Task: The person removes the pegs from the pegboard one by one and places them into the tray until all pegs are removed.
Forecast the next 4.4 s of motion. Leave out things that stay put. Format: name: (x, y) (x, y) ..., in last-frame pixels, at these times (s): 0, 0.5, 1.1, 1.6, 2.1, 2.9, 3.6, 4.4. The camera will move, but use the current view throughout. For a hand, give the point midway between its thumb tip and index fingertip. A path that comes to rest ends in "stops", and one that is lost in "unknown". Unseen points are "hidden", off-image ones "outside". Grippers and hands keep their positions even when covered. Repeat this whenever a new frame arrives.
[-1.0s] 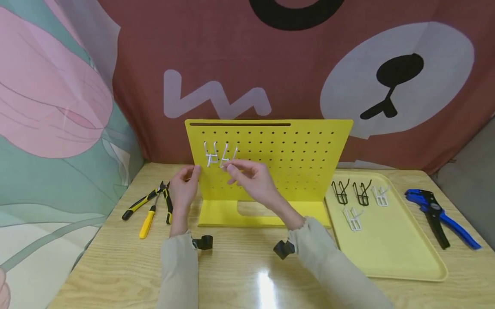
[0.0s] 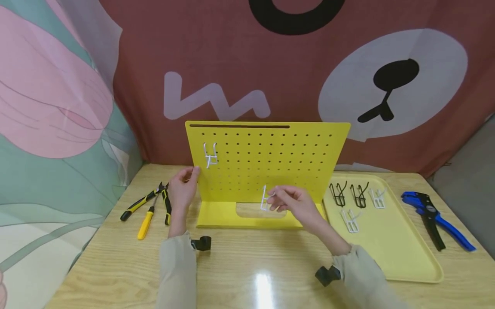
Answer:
white wire peg hook: (266, 202) (295, 200) (328, 199) (360, 206) (376, 214) (365, 222) stops
right hand: (273, 193) (304, 190) (339, 188) (370, 196) (383, 205) (375, 212) (377, 208) (322, 188)

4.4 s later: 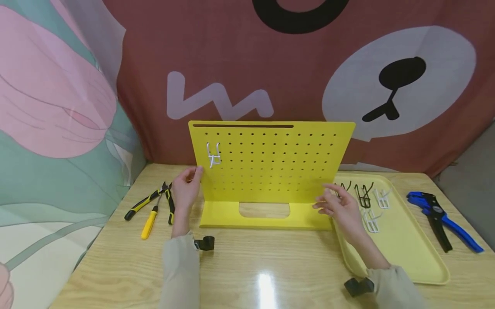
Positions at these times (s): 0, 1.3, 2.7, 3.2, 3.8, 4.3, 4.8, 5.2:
white wire peg hook: (214, 156) (214, 156) (212, 155) (213, 160) (222, 183) (247, 198) (283, 192) (322, 189)
right hand: (326, 189) (234, 172) (207, 167) (206, 170) (225, 181) (253, 191) (289, 187) (332, 185)

